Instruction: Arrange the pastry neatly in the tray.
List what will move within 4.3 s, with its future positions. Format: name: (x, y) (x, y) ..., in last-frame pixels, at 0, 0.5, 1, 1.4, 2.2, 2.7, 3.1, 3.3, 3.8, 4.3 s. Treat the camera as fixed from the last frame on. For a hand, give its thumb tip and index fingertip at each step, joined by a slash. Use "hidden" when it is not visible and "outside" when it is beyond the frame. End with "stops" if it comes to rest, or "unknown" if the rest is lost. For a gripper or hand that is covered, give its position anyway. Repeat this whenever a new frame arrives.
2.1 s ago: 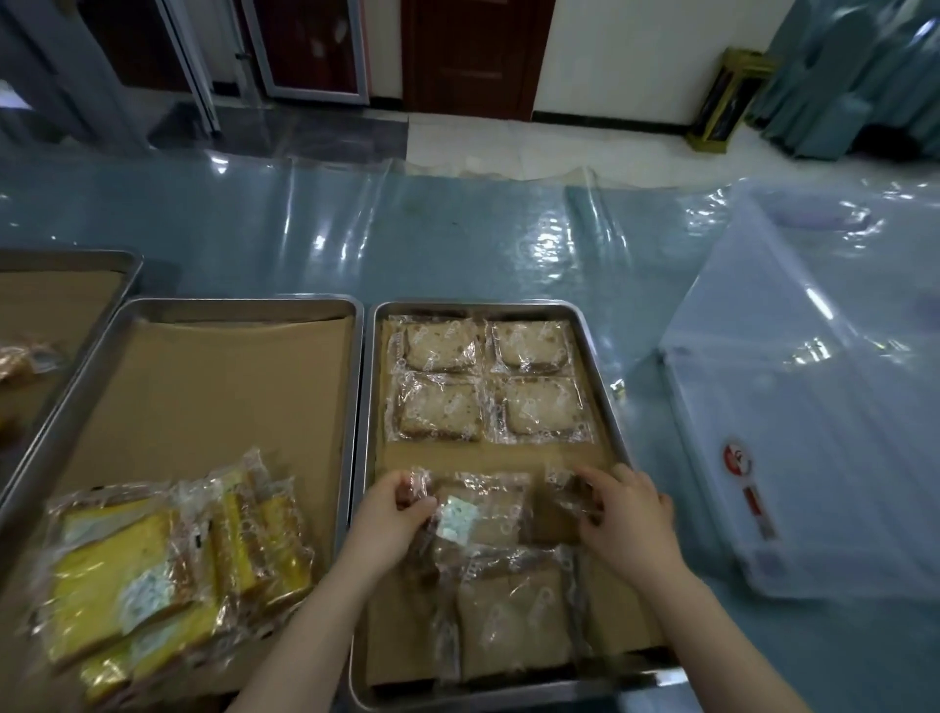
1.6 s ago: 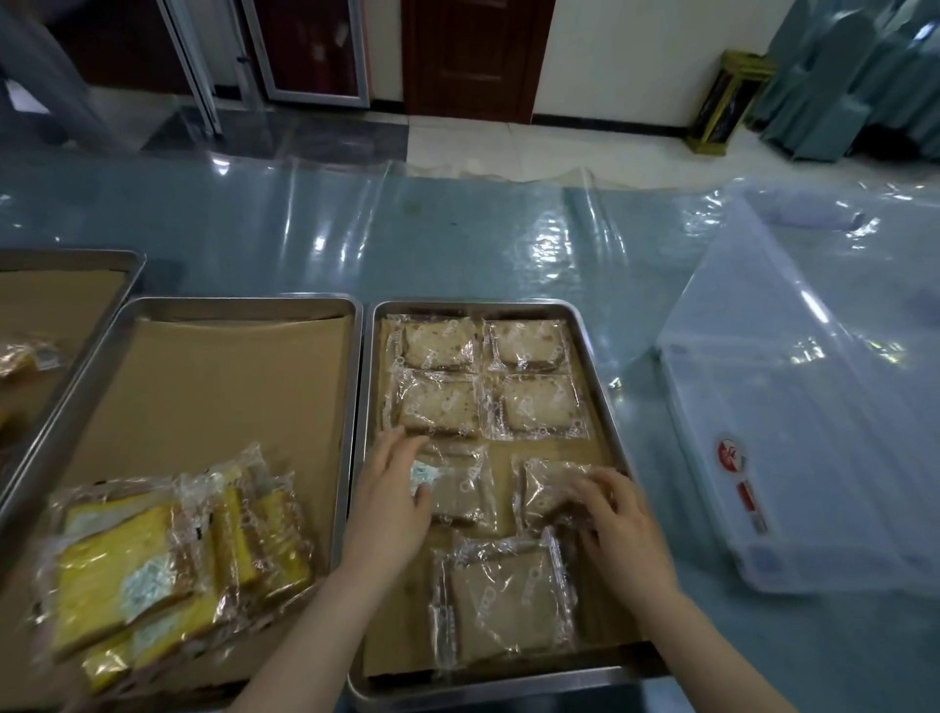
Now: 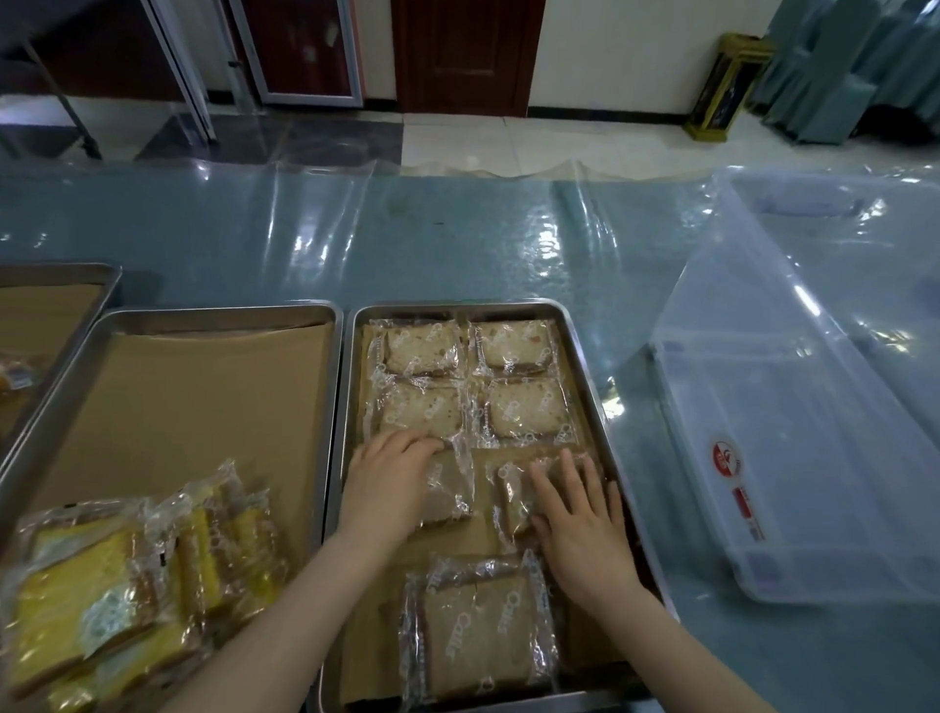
wrapped brown cake slice: (429, 484) (425, 477) (429, 489) (429, 489) (429, 489) (429, 489) (432, 502) (430, 510) (439, 510) (439, 510)
wrapped brown cake slice: (540, 492) (538, 470) (544, 472) (544, 472) (544, 472) (544, 472) (553, 491) (558, 494) (554, 501) (554, 501)
wrapped brown cake slice: (479, 632) (479, 632) (475, 636) (608, 593) (578, 597) (575, 612) (579, 602) stops
wrapped brown cake slice: hidden hidden hidden (488, 619) (438, 606) (441, 634) stops
left hand: (426, 458)/(446, 433) (471, 520)/(472, 464) (403, 574)/(420, 536) (464, 616)/(496, 575) (471, 667)/(467, 586) (479, 635)/(468, 549) (491, 559)/(471, 491) (491, 562)/(470, 495) (478, 449)/(452, 403) (471, 448)/(447, 404)
right hand: (535, 510)/(534, 457) (508, 494)/(525, 437) (491, 607)/(501, 565) (627, 564)/(625, 510) (538, 616)/(533, 542) (541, 555)/(534, 492) (523, 543)/(521, 475) (523, 519)/(526, 453) (501, 434)/(509, 389) (495, 393)/(502, 353)

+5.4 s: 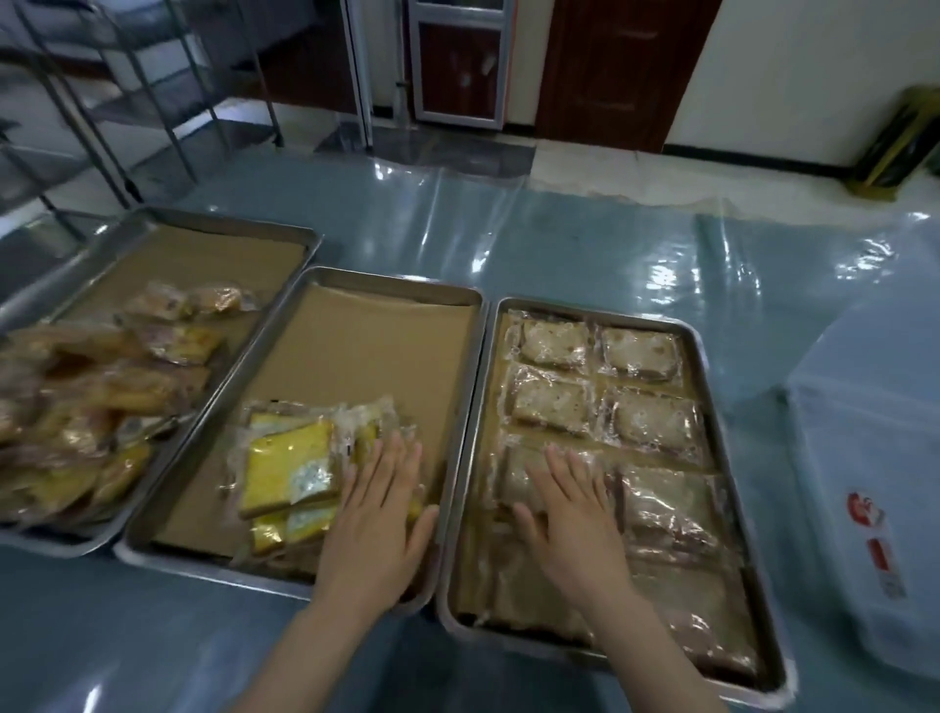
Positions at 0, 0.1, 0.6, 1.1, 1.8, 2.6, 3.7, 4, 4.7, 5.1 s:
wrapped yellow cake slice: (289, 466) (289, 466) (296, 461) (294, 394) (330, 349) (342, 301) stops
wrapped yellow cake slice: hidden hidden hidden (312, 462) (312, 462) (312, 462) (391, 350) (421, 327) (414, 313) (414, 313)
wrapped yellow cake slice: hidden hidden hidden hidden hidden (282, 433) (294, 438) (291, 438) (280, 445) (279, 380)
left hand: (433, 499)/(408, 433) (367, 498)/(342, 434) (274, 508)/(276, 435) (276, 433)/(274, 370) (282, 330)/(301, 330) (335, 347)/(336, 306) (294, 419)/(304, 384) (292, 419)/(306, 385) (296, 426)/(296, 415) (274, 352)/(265, 329)
right hand: (517, 496)/(526, 447) (456, 493)/(470, 446) (313, 500)/(356, 445) (311, 410)/(322, 379) (354, 355)/(369, 346) (362, 327)/(366, 319) (367, 381)/(383, 348) (392, 358)/(411, 320) (343, 385)/(358, 379) (364, 441)/(377, 438)

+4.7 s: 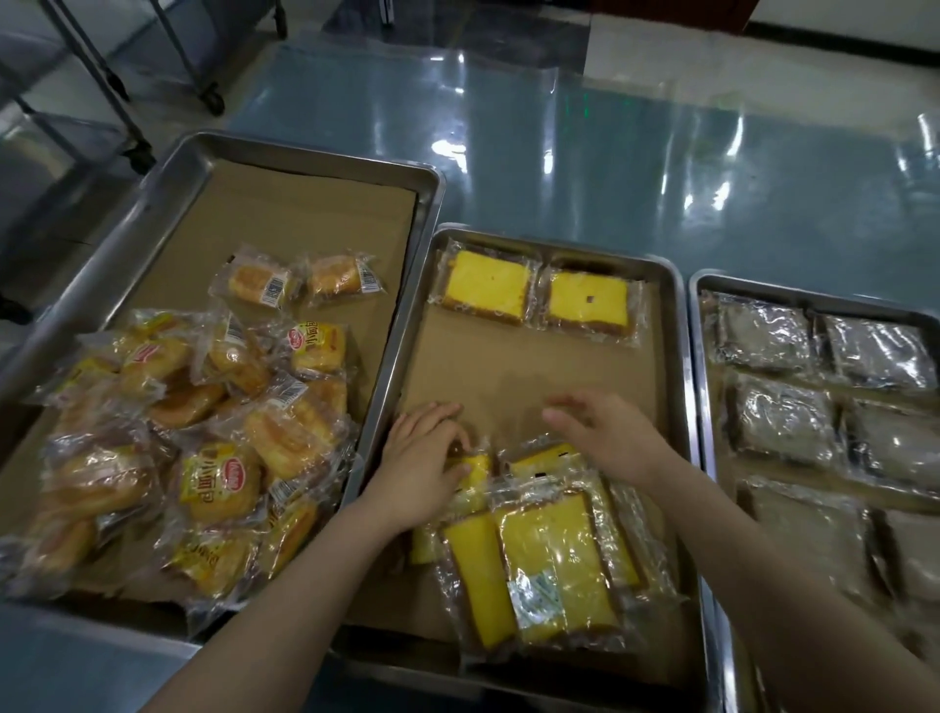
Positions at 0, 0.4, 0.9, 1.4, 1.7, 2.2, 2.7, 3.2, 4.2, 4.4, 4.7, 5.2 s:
wrapped yellow cake slice: (455, 485) (467, 417) (473, 400) (475, 395) (457, 369) (476, 360) stops
wrapped yellow cake slice: hidden (609, 573) (620, 529) (580, 367) (542, 378) (588, 372) stops
wrapped yellow cake slice: (479, 578) (479, 578) (479, 578) (479, 578) (479, 578) (479, 578) (482, 567) (468, 492) (471, 451) stops
wrapped yellow cake slice: (555, 566) (552, 553) (580, 489) (588, 520) (588, 520) (588, 520) (578, 545) (601, 596) (447, 590) (425, 590) (434, 610) (439, 582)
wrapped yellow cake slice: (546, 465) (546, 465) (546, 465) (546, 465) (546, 465) (546, 465) (546, 465) (546, 465) (546, 465) (546, 465) (559, 507) (596, 513)
left hand: (470, 461)/(471, 447) (455, 377)/(443, 347) (412, 410)/(455, 411) (509, 431)/(506, 383) (488, 416)/(495, 370) (503, 399)/(504, 354) (481, 499)/(478, 447) (433, 460)/(412, 419) (372, 553)/(379, 562) (327, 562)/(345, 572) (440, 591)/(452, 533) (454, 588)/(451, 512)
right hand: (539, 416)/(539, 397) (584, 497)/(601, 493) (633, 434)/(630, 448) (582, 385)/(580, 379) (534, 436)/(529, 385) (556, 416)/(582, 382) (576, 492)/(595, 445) (599, 532)/(636, 512) (510, 557)/(501, 539) (491, 621)/(461, 629) (536, 574)/(510, 542) (605, 534)/(648, 493)

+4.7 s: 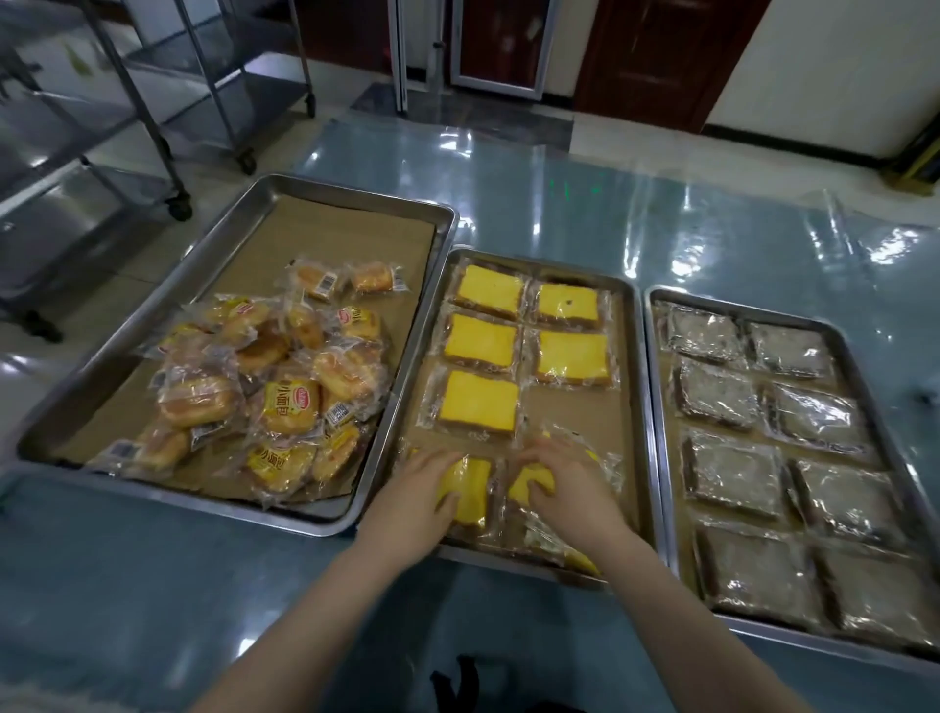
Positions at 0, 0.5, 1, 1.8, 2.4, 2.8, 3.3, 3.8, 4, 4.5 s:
wrapped yellow cake slice: (546, 481) (577, 483) (568, 415) (576, 417) (576, 417) (576, 417) (576, 417) (578, 416) (578, 425) (580, 429)
wrapped yellow cake slice: (573, 541) (573, 541) (573, 541) (597, 477) (562, 506) (568, 507) (571, 516) (580, 510) stops
left hand: (455, 487)/(465, 447) (463, 499)/(462, 440) (464, 499)/(463, 443) (464, 500)/(464, 444) (460, 505)/(467, 450) (463, 513)/(472, 455) (476, 501)/(476, 440) (509, 458)/(508, 405) (507, 462)/(500, 410) (511, 428)/(505, 375)
right hand: (528, 482)/(508, 459) (580, 459)/(613, 433) (578, 445)/(581, 441) (579, 491)/(607, 450) (513, 547)/(526, 491) (519, 522)/(528, 466) (542, 489)/(547, 449) (532, 460)/(543, 406) (529, 475)/(542, 416) (547, 396)/(559, 353)

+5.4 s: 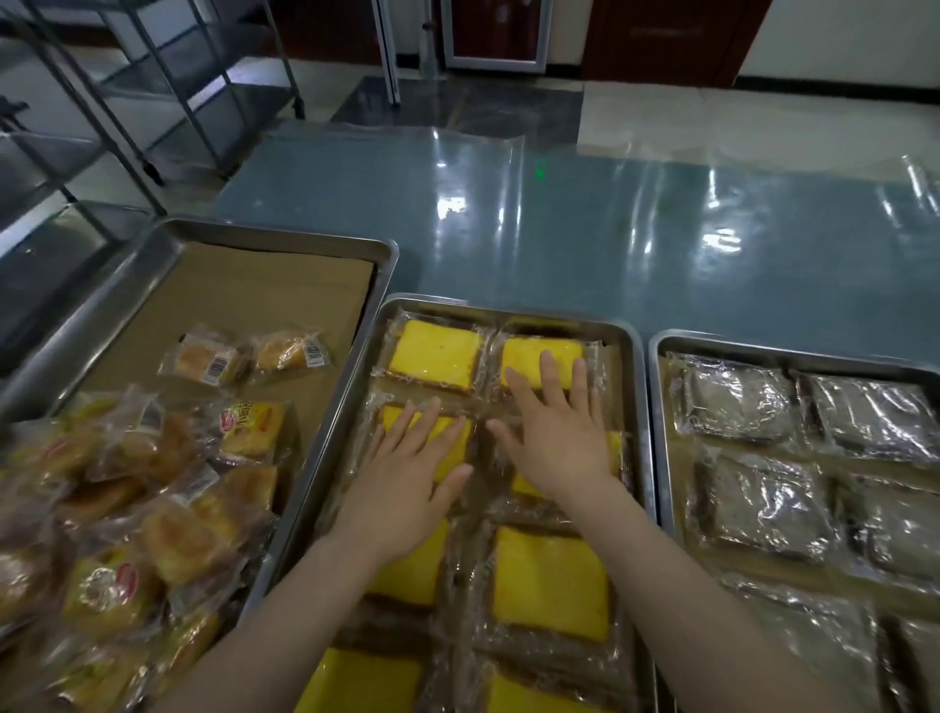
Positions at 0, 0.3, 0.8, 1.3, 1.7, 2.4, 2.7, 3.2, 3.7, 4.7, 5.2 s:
wrapped small bun: hidden hidden hidden outside outside (128, 341) (153, 328) (188, 286) (191, 278) (198, 264) (197, 262)
wrapped small bun: (207, 362) (207, 362) (207, 362) (207, 362) (207, 362) (207, 362) (241, 333) (268, 296) (255, 274) (262, 267) (243, 265)
wrapped small bun: (286, 351) (286, 351) (286, 351) (286, 351) (286, 351) (286, 351) (286, 351) (286, 351) (286, 351) (286, 351) (303, 320)
left hand: (465, 465)/(460, 406) (445, 448)/(433, 380) (219, 514)/(206, 417) outside outside (122, 378)/(152, 347) (181, 345)/(190, 305) (215, 306)/(218, 265) (198, 299)/(201, 268) stops
right hand: (493, 416)/(512, 365) (496, 419)/(525, 367) (281, 482)/(303, 411) outside/(36, 474) (12, 457)/(78, 391) (182, 351)/(222, 355) (209, 337)/(226, 306) (238, 317)/(240, 270) (235, 257)/(252, 248) (243, 284)/(242, 239) (270, 344)/(305, 281)

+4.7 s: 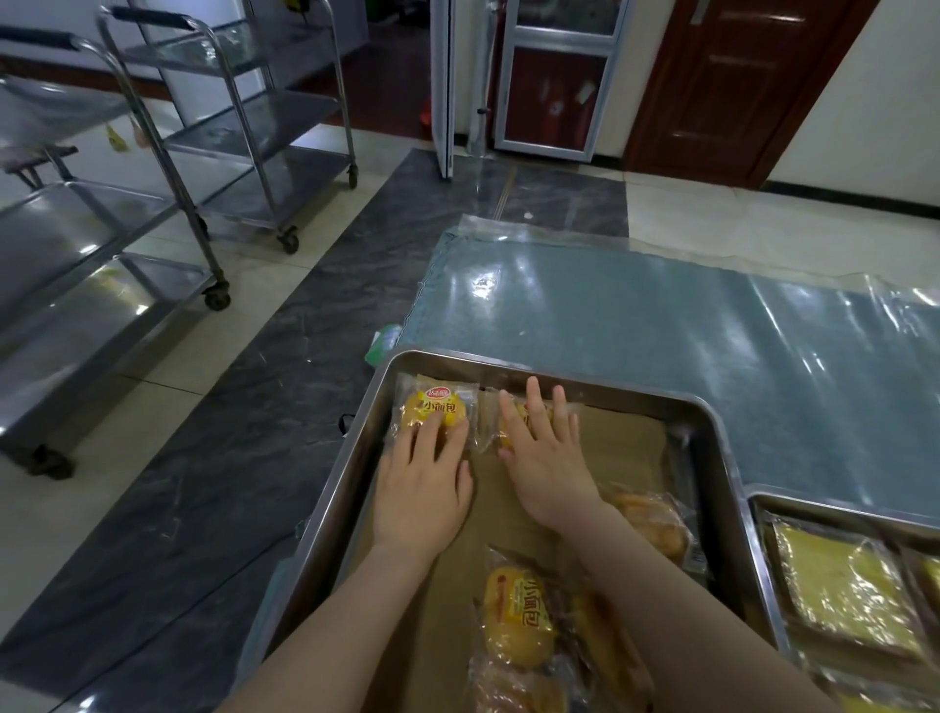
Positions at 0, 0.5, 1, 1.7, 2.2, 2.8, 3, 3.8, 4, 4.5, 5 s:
wrapped small bun: (651, 526) (640, 523) (629, 482) (619, 462) (625, 436) (628, 443) stops
wrapped small bun: (519, 616) (519, 616) (519, 616) (519, 616) (519, 616) (519, 616) (519, 616) (446, 522) (432, 530) (438, 524) (425, 520)
wrapped small bun: (609, 639) (609, 639) (609, 639) (609, 639) (609, 639) (609, 639) (609, 639) (626, 589) (572, 589) (569, 556) (585, 565)
left hand: (460, 467)/(455, 423) (465, 463)/(459, 419) (471, 458)/(463, 407) (470, 458)/(464, 408) (469, 458)/(461, 410) (470, 460)/(464, 409) (468, 459)/(468, 406) (449, 551)/(453, 493) (416, 532)/(442, 459) (468, 577)/(473, 503) (427, 537)/(404, 479)
right hand: (501, 442)/(505, 384) (588, 553)/(611, 454) (632, 477)/(630, 460) (593, 486)/(606, 423) (579, 472)/(593, 402) (498, 466)/(498, 407) (518, 486)/(519, 425) (627, 562)/(619, 523) (593, 544)/(601, 488) (562, 563)/(540, 506) (600, 552)/(568, 504)

